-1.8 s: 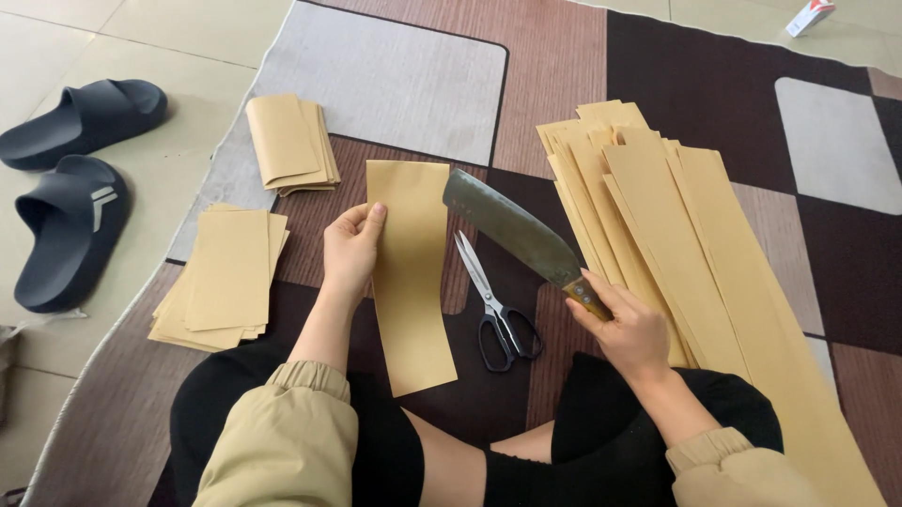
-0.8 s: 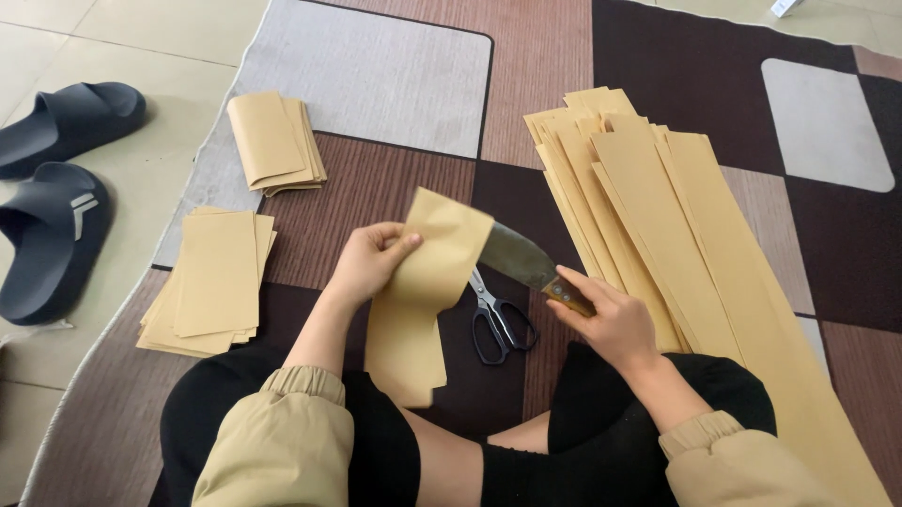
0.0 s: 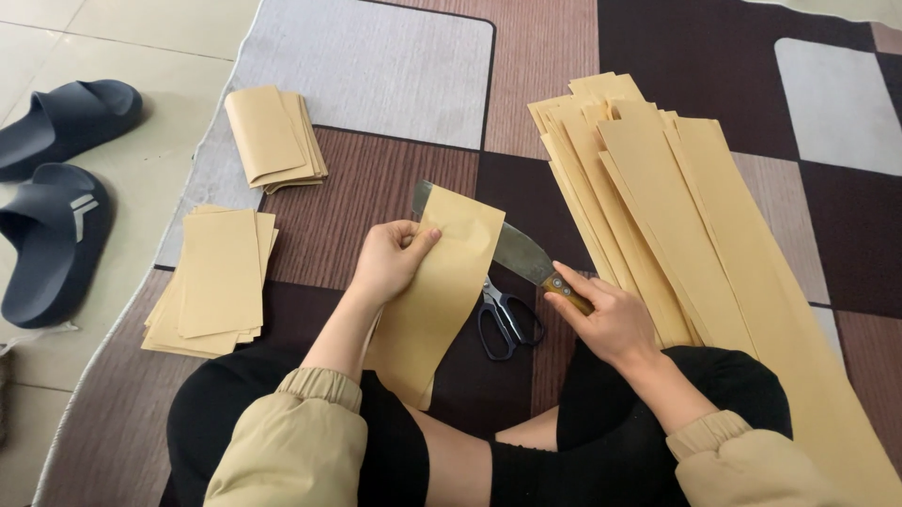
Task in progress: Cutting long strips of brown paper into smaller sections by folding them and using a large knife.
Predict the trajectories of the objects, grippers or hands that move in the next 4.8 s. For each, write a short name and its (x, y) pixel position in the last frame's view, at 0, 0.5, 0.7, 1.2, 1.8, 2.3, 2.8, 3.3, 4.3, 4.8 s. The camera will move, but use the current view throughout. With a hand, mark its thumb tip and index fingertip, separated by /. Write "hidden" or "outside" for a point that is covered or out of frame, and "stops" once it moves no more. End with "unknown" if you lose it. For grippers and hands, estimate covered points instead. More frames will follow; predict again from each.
large knife with wooden handle: (519, 253) (560, 221) (538, 248) (544, 239) stops
brown paper strip: (437, 289) (451, 294) (448, 299) (463, 305) (526, 213) (461, 304) (465, 306) (496, 303) (511, 315) (499, 293)
left hand: (441, 233)/(437, 241) (453, 242)/(453, 245) (450, 241)/(450, 244) (475, 252)/(476, 255) (391, 234)/(364, 228) (439, 245)/(425, 232) (432, 251)/(425, 236) (455, 257)/(451, 229) (487, 288)/(489, 265) (480, 305)/(495, 257)
right hand: (554, 299)/(556, 269) (572, 271)/(586, 254) (553, 283)/(567, 261) (514, 276)/(527, 274) (609, 229)/(599, 252) (520, 347)/(512, 342) (529, 316)/(499, 282) (517, 326)/(514, 304) (515, 336)/(505, 303) (515, 330)/(502, 308)

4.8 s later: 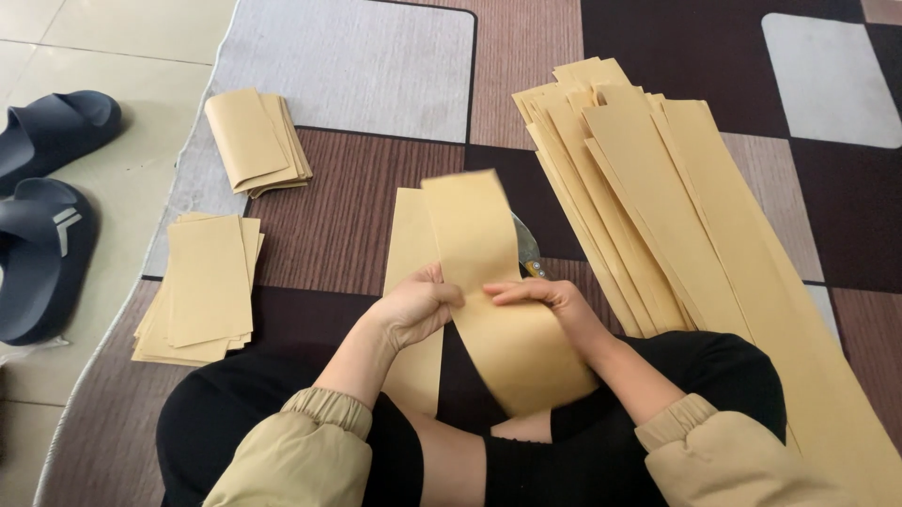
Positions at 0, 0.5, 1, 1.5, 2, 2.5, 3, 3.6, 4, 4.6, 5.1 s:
brown paper strip: (490, 289) (504, 242) (494, 255) (491, 246) (498, 238) (509, 236) (500, 232) (478, 241) (495, 256) (496, 263) (498, 266)
left hand: (472, 301)/(485, 252) (471, 322)/(507, 267) (479, 256)/(489, 262) (472, 240)/(486, 246) (474, 256)/(418, 225) (478, 269)/(434, 241) (495, 278)/(491, 290) (467, 242)/(466, 243) (483, 254)/(474, 244) (475, 250)/(477, 234) (478, 248)/(482, 244)
right hand: (508, 325)/(494, 304) (509, 279)/(515, 268) (498, 303)/(503, 269) (494, 307)/(485, 304) (505, 280)/(497, 285) (516, 268)/(509, 275) (520, 269)/(516, 268) (499, 292)/(498, 278) (521, 265)/(525, 274) stops

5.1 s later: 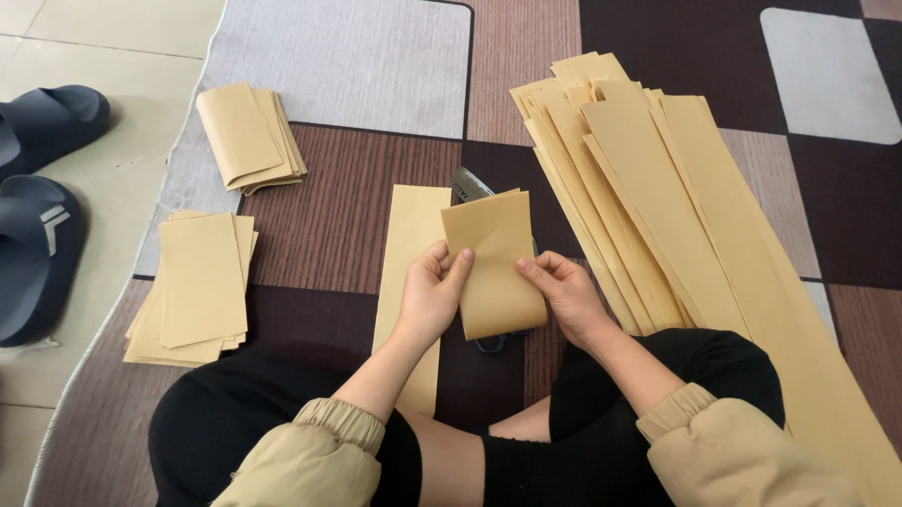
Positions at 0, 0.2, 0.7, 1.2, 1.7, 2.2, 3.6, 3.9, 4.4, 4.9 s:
large knife with wooden handle: (471, 184) (471, 184) (471, 184) (471, 184) (471, 184) (471, 184) (506, 215) (521, 230) (566, 231) (553, 262)
brown paper strip: (495, 265) (496, 266) (504, 287) (494, 304) (506, 258) (486, 255) (460, 233) (438, 270) (432, 263) (437, 272)
left hand: (474, 247)/(479, 242) (475, 249)/(480, 244) (484, 279)/(487, 267) (480, 286)/(486, 278) (463, 254)/(451, 248) (402, 222)/(416, 234) (395, 204)/(399, 204) (382, 209)/(400, 208) (365, 203)/(391, 209) (382, 204)/(405, 215)
right hand: (517, 262)/(525, 275) (519, 261)/(526, 273) (534, 258)/(538, 235) (520, 266)/(512, 259) (575, 237)/(569, 231) (553, 244)/(542, 245) (535, 291)/(556, 261) (548, 289)/(561, 268) (634, 282)/(639, 252) (616, 306)/(618, 278)

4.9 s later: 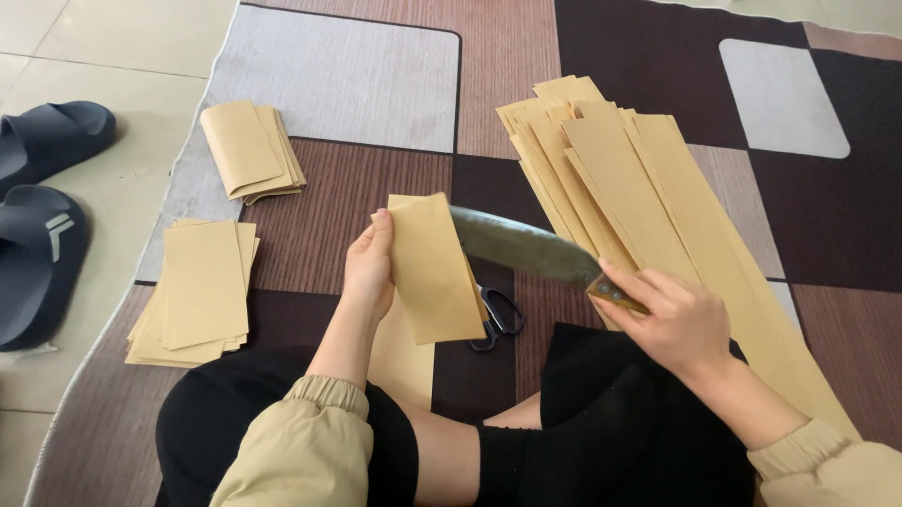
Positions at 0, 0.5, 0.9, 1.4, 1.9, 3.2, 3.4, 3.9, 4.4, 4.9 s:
large knife with wooden handle: (543, 253) (557, 258) (565, 254) (554, 245) (593, 171) (532, 228) (557, 231) stops
brown paper strip: (434, 270) (461, 285) (463, 299) (453, 278) (453, 302) (206, 287) stops
brown paper strip: (402, 355) (402, 355) (402, 355) (402, 355) (402, 355) (402, 355) (428, 296) (447, 296) (551, 257) (486, 252)
left hand: (383, 208)/(403, 220) (468, 269)/(454, 265) (468, 287)/(455, 289) (456, 268)/(442, 276) (453, 295)/(436, 301) (276, 260)/(243, 248) (407, 301)/(373, 293) (419, 320)/(370, 302) (436, 284)/(435, 279) (420, 266)/(359, 223)
right hand: (600, 297)/(601, 270) (585, 306)/(586, 277) (575, 304)/(574, 275) (552, 304)/(551, 274) (597, 232)/(610, 221) (549, 287)/(548, 261) (539, 297)/(530, 282) (493, 317)/(484, 306) (501, 262)/(480, 277) (470, 301)/(470, 315)

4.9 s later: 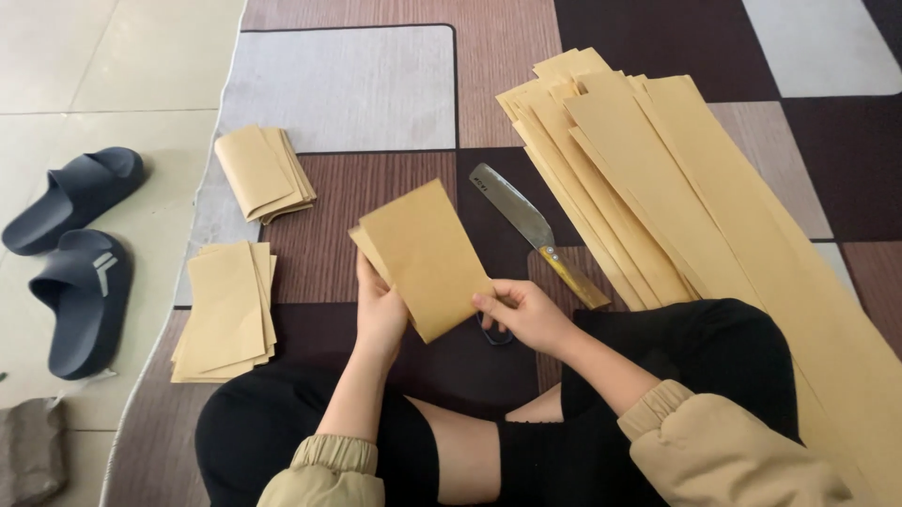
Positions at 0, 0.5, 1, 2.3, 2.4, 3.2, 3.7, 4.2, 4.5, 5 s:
brown paper strip: (426, 261) (429, 265) (436, 267) (474, 319) (475, 306) (460, 273) (450, 282) (491, 303) (487, 265) (436, 285)
left hand: (419, 267)/(358, 230) (401, 250)/(411, 245) (417, 258)/(419, 247) (457, 305)/(473, 284) (459, 309)/(463, 278) (385, 257)/(399, 268) (392, 246)/(396, 249) (473, 288)/(460, 287) (447, 273)/(443, 247) (412, 255)/(423, 254)
right hand: (474, 297)/(476, 310) (478, 296)/(479, 310) (479, 306)/(484, 316) (484, 284)/(480, 282) (497, 274)/(491, 273) (533, 246)/(527, 241) (531, 246)/(532, 238) (508, 259)/(504, 269) (549, 233)/(538, 243) (543, 285)/(570, 255)

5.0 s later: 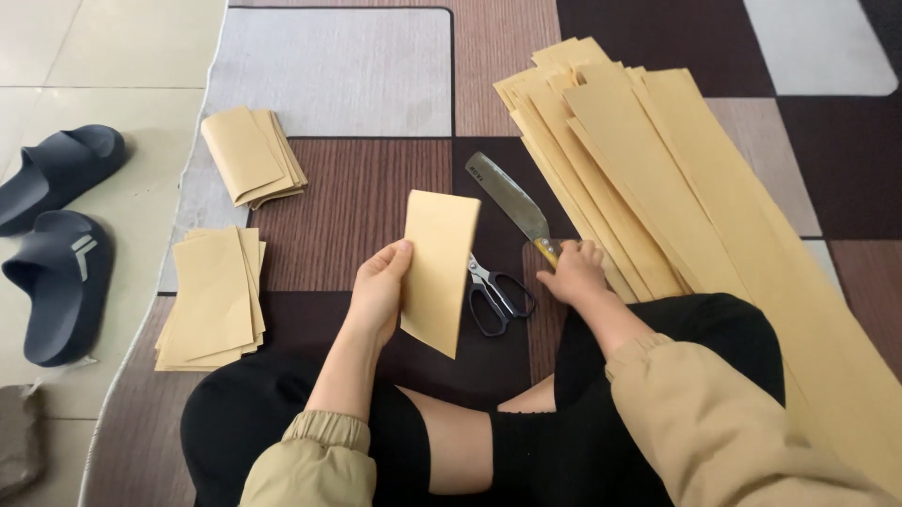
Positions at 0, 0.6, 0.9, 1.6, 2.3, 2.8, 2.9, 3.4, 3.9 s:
large knife with wooden handle: (527, 218) (512, 240) (519, 227) (518, 226) (518, 240) (525, 246) (525, 244) (516, 237) (521, 159)
brown paper strip: (438, 270) (402, 244) (400, 246) (405, 247) (406, 249) (456, 274) (455, 271) (452, 263) (415, 255)
left hand: (409, 242)/(420, 242) (368, 233)/(378, 233) (364, 236)/(373, 236) (368, 235)/(378, 235) (368, 236)/(379, 238) (437, 247)/(434, 242) (439, 249)/(438, 248) (430, 241)/(432, 253) (389, 242)/(393, 253)
right hand: (538, 276)/(565, 246) (585, 273)/(589, 242) (578, 271)/(582, 239) (580, 272)/(582, 240) (578, 284)/(575, 254) (571, 286)/(569, 254) (568, 285)/(568, 252) (559, 276)/(559, 245) (555, 214)/(571, 189)

